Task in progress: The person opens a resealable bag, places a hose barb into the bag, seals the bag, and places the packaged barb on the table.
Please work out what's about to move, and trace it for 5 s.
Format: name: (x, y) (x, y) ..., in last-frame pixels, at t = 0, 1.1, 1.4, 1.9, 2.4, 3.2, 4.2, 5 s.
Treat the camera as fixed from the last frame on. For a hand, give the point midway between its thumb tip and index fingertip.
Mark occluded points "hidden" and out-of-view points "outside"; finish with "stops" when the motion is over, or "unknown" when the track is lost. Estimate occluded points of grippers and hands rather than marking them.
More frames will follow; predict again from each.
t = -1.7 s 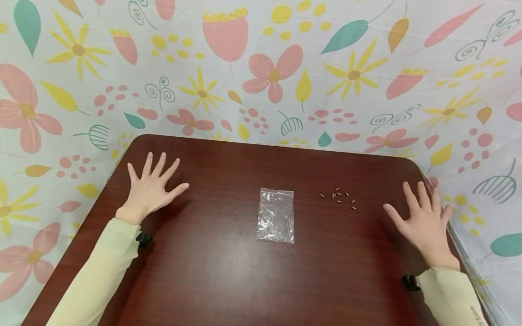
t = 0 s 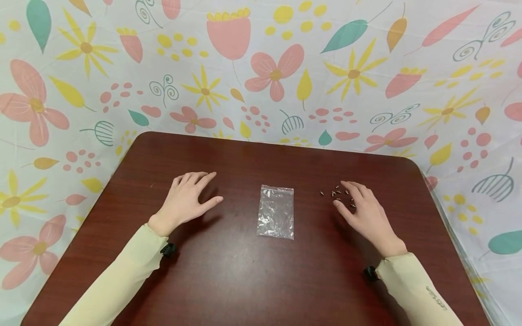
left hand: (226, 187) (256, 207) (265, 212) (276, 222) (281, 223) (281, 225) (276, 217) (276, 223)
right hand: (346, 193) (306, 189) (300, 192) (292, 192) (286, 193) (287, 197) (298, 209) (292, 203)

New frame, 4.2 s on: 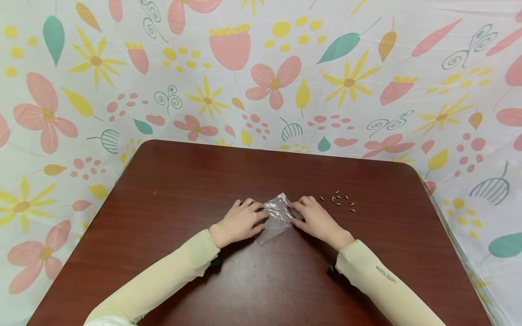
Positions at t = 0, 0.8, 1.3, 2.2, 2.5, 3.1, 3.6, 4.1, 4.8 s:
clear resealable plastic bag: (274, 218) (272, 218) (272, 216) (272, 213) (270, 213) stops
left hand: (276, 221) (277, 227) (274, 221) (275, 217) (273, 217) (282, 217) (292, 207) stops

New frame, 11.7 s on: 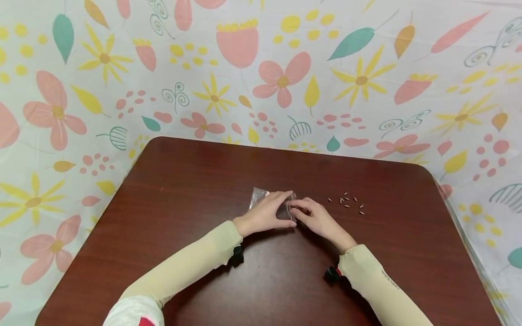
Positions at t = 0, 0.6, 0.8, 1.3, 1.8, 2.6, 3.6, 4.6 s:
right hand: (299, 207) (301, 206) (301, 205) (302, 207) (313, 204) (351, 204) (372, 214) (370, 215)

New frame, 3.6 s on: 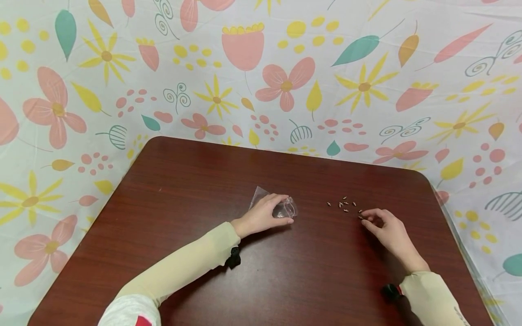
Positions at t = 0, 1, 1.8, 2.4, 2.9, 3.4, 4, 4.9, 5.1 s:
small metal hose barb: (360, 217) (359, 219) (353, 219) (340, 218) (339, 218) (333, 217) (313, 215) (300, 214) (298, 213)
right hand: (371, 219) (369, 219) (364, 221) (351, 219) (349, 219) (343, 218) (324, 216) (312, 214) (309, 213)

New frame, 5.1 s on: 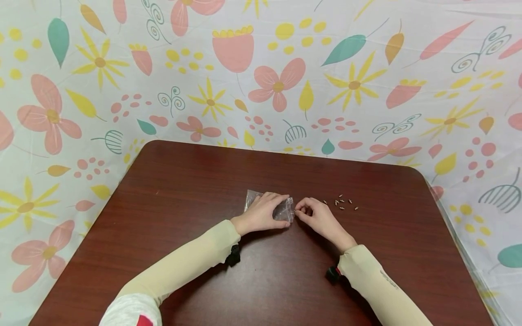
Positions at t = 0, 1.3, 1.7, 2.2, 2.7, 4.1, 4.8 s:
right hand: (305, 211) (302, 209) (306, 207) (304, 211) (302, 213) (308, 216) (347, 209)

